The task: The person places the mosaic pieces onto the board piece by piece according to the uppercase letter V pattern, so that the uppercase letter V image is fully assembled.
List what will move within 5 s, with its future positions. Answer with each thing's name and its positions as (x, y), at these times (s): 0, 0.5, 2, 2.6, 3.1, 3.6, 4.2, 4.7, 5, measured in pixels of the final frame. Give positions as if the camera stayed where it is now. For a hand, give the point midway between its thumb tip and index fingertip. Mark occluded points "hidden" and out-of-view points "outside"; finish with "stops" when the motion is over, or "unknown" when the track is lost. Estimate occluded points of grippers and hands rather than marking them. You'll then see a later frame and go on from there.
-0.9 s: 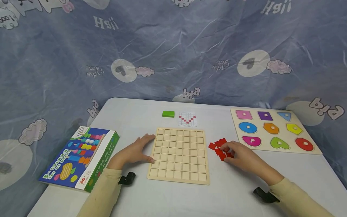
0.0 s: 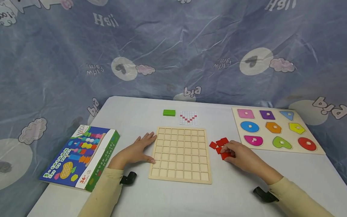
red square mosaic tile: (225, 156) (224, 155) (212, 151) (198, 156) (191, 157) (184, 162) (180, 165) stops
right hand: (227, 158) (227, 158) (215, 152) (203, 156) (195, 158) (188, 162) (185, 166) stops

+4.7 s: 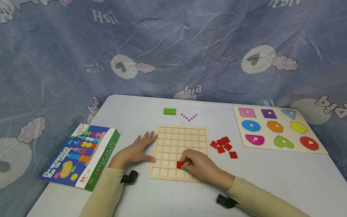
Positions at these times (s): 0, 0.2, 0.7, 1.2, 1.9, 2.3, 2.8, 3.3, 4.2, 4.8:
right hand: (185, 166) (185, 166) (183, 166) (183, 165) (184, 164) (187, 164) (196, 162) (208, 157) (222, 150) (224, 150)

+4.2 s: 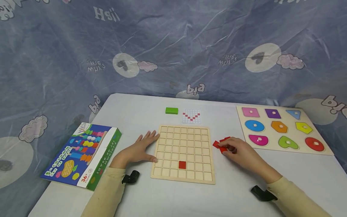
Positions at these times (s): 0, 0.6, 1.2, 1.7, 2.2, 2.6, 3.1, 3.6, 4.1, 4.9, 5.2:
red square mosaic tile: (223, 149) (223, 150) (224, 151) (224, 151) (224, 151) (220, 150) (215, 150) (208, 152) (200, 154) (185, 155) (180, 156)
right hand: (225, 150) (227, 151) (227, 152) (226, 152) (225, 152) (224, 150) (219, 150) (212, 152) (204, 154) (189, 155) (185, 155)

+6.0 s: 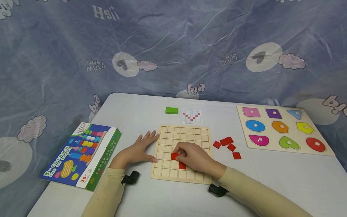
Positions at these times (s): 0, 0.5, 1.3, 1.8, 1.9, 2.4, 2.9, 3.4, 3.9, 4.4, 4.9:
right hand: (179, 156) (179, 157) (178, 157) (180, 156) (181, 156) (189, 155) (202, 152) (216, 147) (220, 145) stops

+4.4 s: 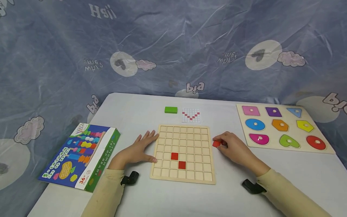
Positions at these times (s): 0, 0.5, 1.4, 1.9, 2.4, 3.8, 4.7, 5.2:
red square mosaic tile: (216, 143) (216, 144) (215, 142) (209, 142) (201, 144) (173, 147) (168, 148) (168, 148)
right hand: (220, 144) (219, 145) (219, 142) (213, 142) (205, 145) (177, 146) (172, 148) (171, 149)

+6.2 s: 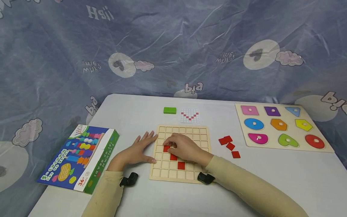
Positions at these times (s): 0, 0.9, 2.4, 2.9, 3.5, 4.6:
red square mosaic tile: (230, 146) (230, 146) (230, 146) (230, 146) (228, 146) (222, 145)
right hand: (170, 148) (180, 151) (230, 147) (233, 147) (232, 147) (225, 145)

